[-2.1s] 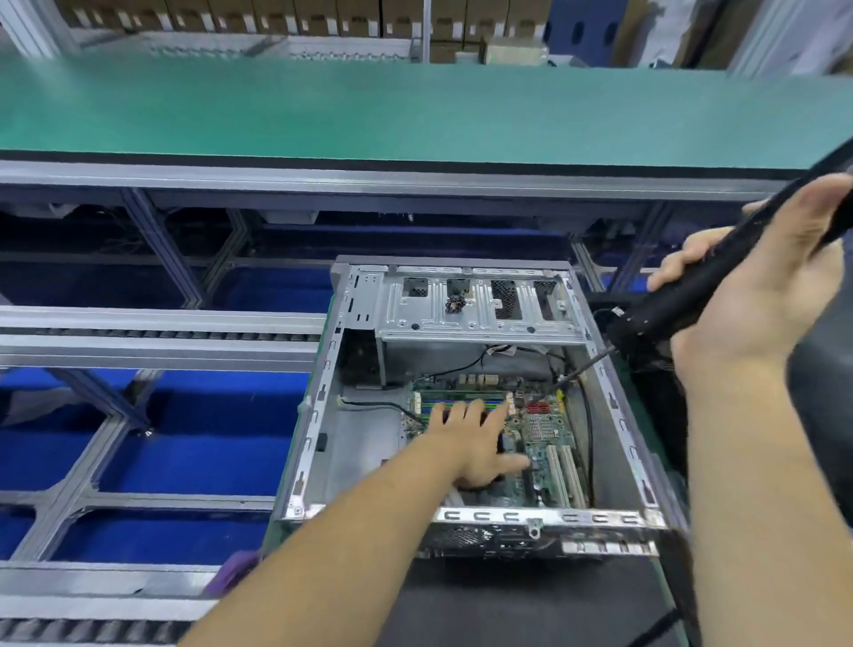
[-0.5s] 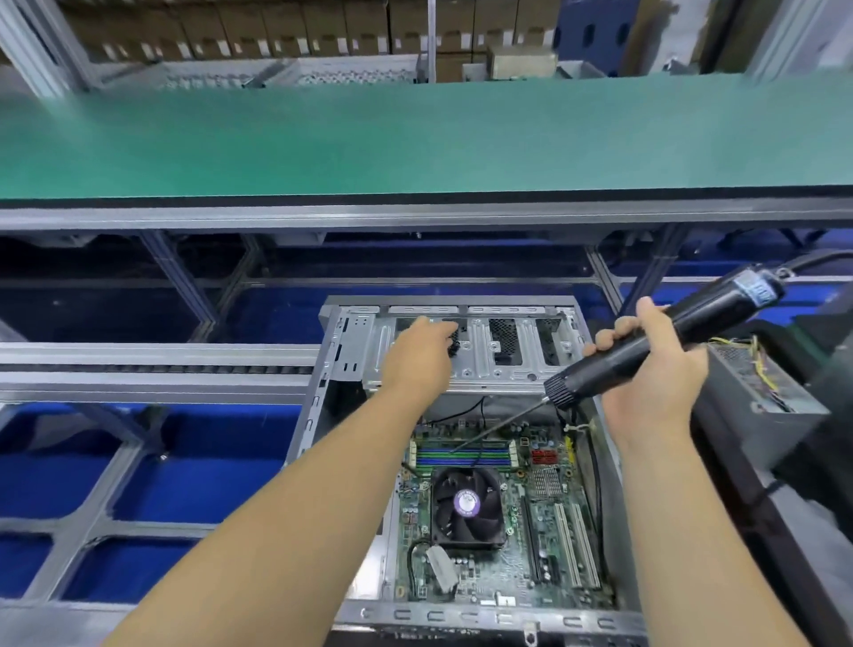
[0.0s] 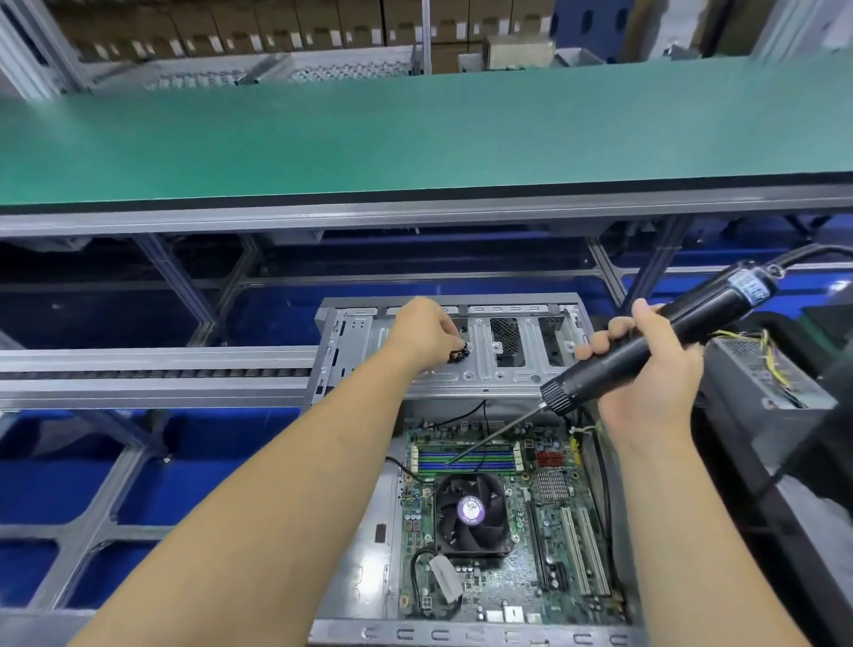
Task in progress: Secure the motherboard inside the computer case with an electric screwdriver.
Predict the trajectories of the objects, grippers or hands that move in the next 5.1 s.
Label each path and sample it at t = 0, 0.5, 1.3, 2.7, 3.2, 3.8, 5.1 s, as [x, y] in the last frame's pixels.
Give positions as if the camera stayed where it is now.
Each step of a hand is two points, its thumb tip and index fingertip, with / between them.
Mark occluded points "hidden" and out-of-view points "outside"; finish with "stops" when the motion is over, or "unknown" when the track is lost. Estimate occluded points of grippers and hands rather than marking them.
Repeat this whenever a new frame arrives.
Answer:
black electric screwdriver: [642, 343] [650, 345] [626, 340] [525, 341] [519, 344] [524, 345] [443, 360]
small screw: hidden hidden [432, 427] [406, 449] [410, 452] [412, 452] [409, 461]
left hand: [458, 339]/[457, 344] [442, 337]/[452, 338] [428, 432]/[433, 429] [398, 460]/[404, 455] [391, 468]/[405, 458] [390, 466]/[408, 455] [388, 473]/[409, 458]
right hand: [625, 308]/[641, 319] [635, 308]/[647, 319] [607, 305]/[625, 313] [498, 316]/[516, 322] [493, 316]/[509, 324] [497, 317]/[513, 321] [391, 360]/[408, 367]

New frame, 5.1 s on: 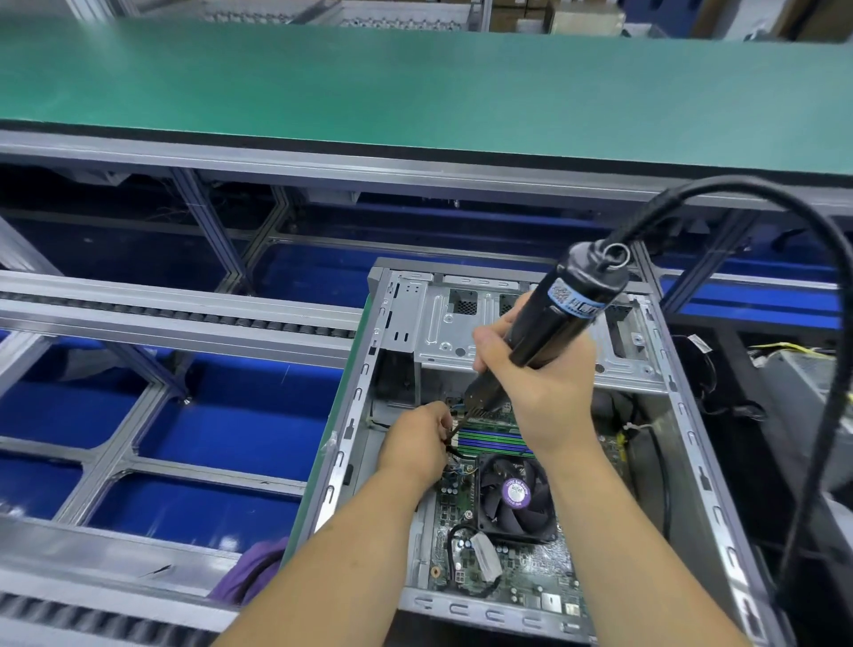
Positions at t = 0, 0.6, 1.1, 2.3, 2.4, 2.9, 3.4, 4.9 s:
black electric screwdriver: [536, 334] [537, 332] [537, 332] [520, 342] [519, 344] [516, 347] [512, 347] [479, 354]
left hand: [427, 444]/[450, 432] [430, 440]/[447, 431] [409, 466]/[426, 451] [423, 461]/[434, 456] [427, 458]/[434, 452] [441, 447]/[448, 442] [443, 449]/[447, 448] [429, 452]/[428, 450]
right hand: [477, 326]/[494, 337] [480, 325]/[498, 328] [479, 323]/[495, 332] [468, 336]/[487, 340] [469, 335]/[491, 337] [462, 343]/[483, 352] [460, 347]/[476, 357] [426, 369]/[447, 371]

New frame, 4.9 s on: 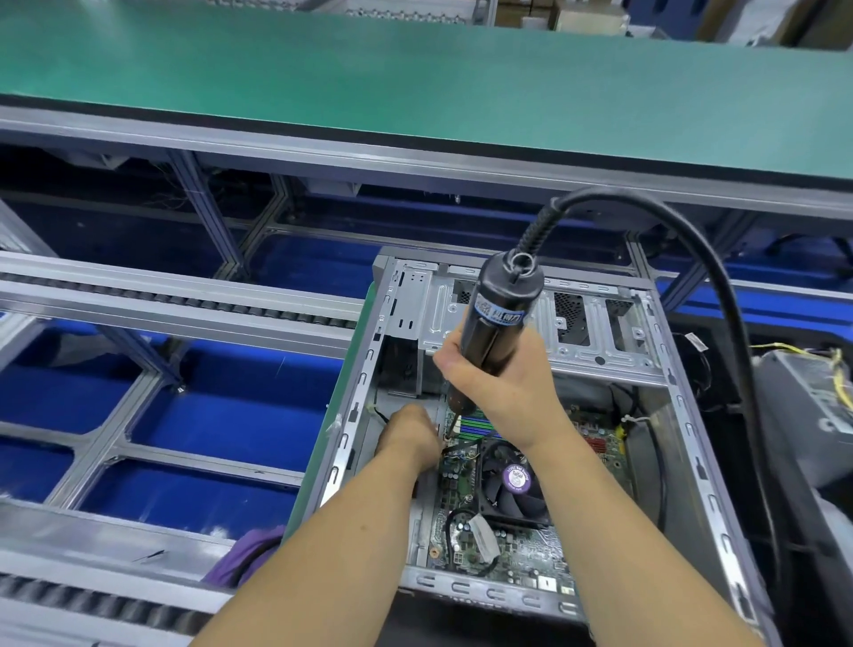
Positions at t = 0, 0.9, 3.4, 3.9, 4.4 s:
black electric screwdriver: [486, 340] [520, 323] [506, 326] [490, 328] [504, 327]
right hand: [434, 353]/[453, 357] [468, 324]/[482, 321] [457, 331]/[471, 339] [443, 336]/[457, 341] [451, 334]/[468, 334]

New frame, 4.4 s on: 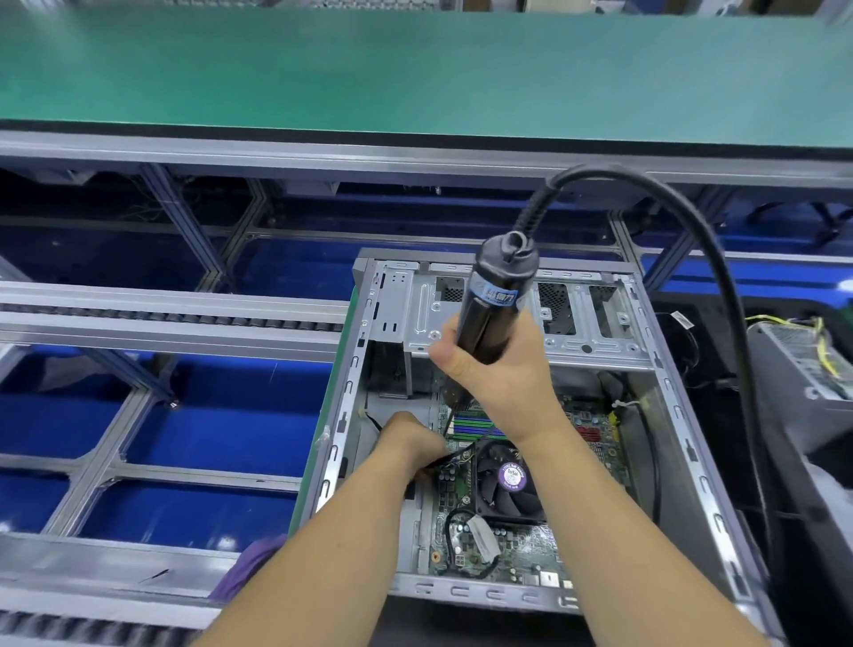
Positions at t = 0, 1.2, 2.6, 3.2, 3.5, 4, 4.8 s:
black electric screwdriver: [485, 327] [700, 302] outside outside [850, 315] [799, 314] [716, 318]
left hand: [442, 451]/[426, 443] [493, 300]/[492, 297] [554, 417]/[564, 417] [567, 426]/[571, 422] [569, 426]/[572, 424] [570, 432]/[571, 430] [518, 399]/[525, 399]
right hand: [430, 340]/[450, 336] [672, 268]/[669, 292] outside [845, 271]/outside [833, 274]/[828, 292] [742, 298]/[736, 315] [672, 314]/[663, 323]

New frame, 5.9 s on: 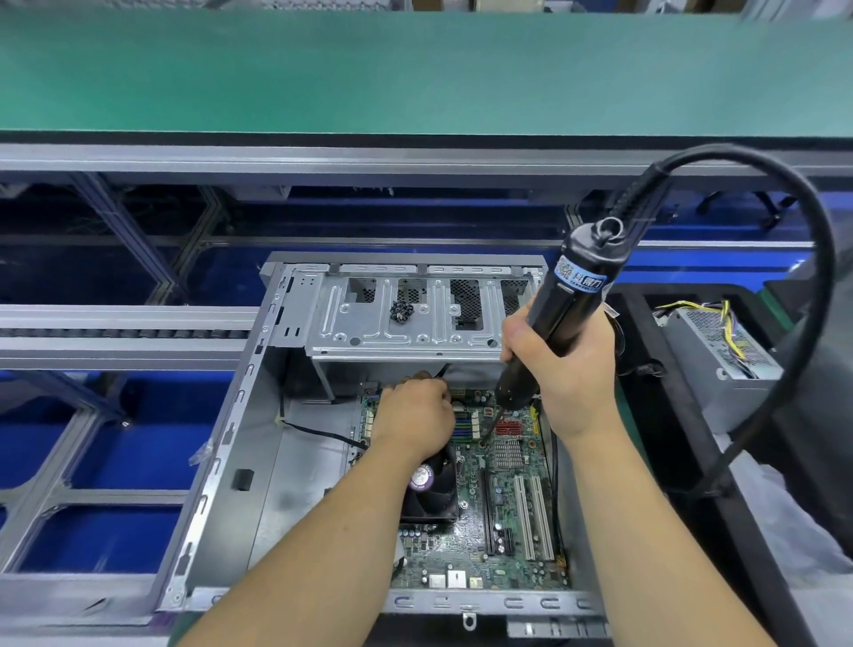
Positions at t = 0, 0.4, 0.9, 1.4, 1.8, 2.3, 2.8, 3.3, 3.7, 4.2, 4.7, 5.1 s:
black electric screwdriver: [556, 317] [555, 318] [545, 312] [608, 316] [608, 313] [639, 301] [684, 299] [672, 287] [712, 265] [713, 254] [722, 258] [724, 265]
small screw: hidden hidden hidden hidden hidden hidden [529, 400] [493, 397] [487, 397] [482, 390] [481, 387] [477, 382]
left hand: [437, 397]/[445, 404] [438, 399]/[445, 406] [438, 400]/[446, 410] [377, 293]/[384, 281] [376, 307]/[393, 313] [490, 369]/[505, 374] [524, 404]/[529, 404] [487, 402]/[490, 401] [478, 399]/[481, 395] [473, 402]/[477, 394] [475, 398]/[479, 391] [473, 394]/[477, 390]
right hand: [507, 321]/[519, 327] [508, 323]/[518, 327] [498, 318]/[511, 325] [560, 302]/[572, 315] [562, 298]/[572, 311] [590, 282]/[602, 300] [638, 272]/[655, 291] [625, 259]/[638, 271] [666, 228]/[679, 242] [669, 206]/[686, 217] [684, 217]/[691, 232] [693, 220]/[696, 233]

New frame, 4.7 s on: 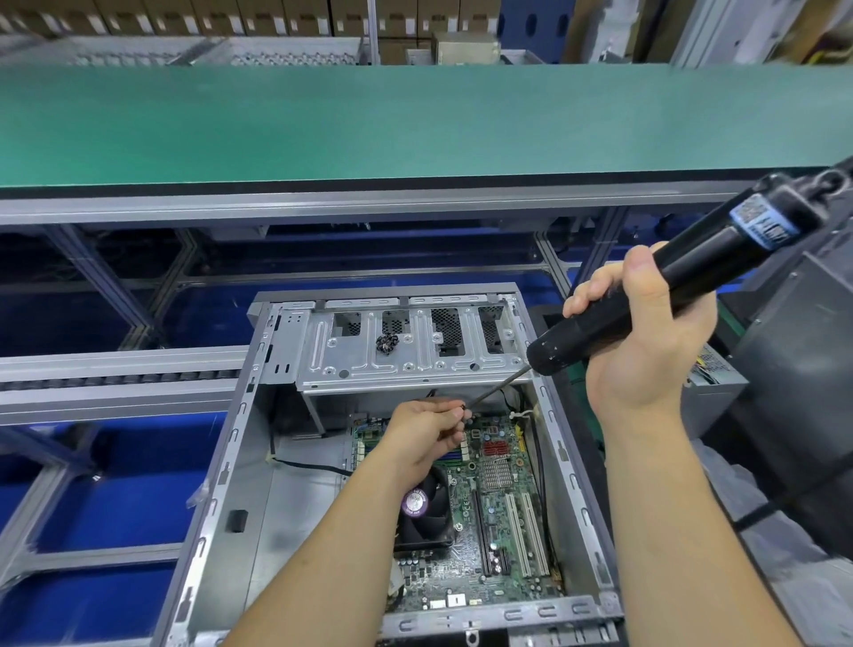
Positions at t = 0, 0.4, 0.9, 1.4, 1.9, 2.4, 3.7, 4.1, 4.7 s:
black electric screwdriver: [660, 283] [663, 288] [640, 296] [585, 311] [560, 337] [555, 340] [552, 343] [546, 342] [561, 313]
left hand: [462, 421]/[464, 414] [459, 418]/[463, 413] [472, 426]/[482, 428] [500, 447]/[508, 442] [465, 447]/[478, 437] [471, 446]/[481, 437] [474, 448]/[482, 441] [474, 449]/[484, 438] [500, 452]/[496, 435]
right hand: [625, 250]/[632, 263] [634, 252]/[638, 262] [599, 267]/[607, 279] [531, 296]/[559, 312] [508, 328]/[540, 327] [505, 335]/[535, 334] [501, 342]/[530, 336] [497, 340]/[525, 336] [506, 301]/[536, 317]

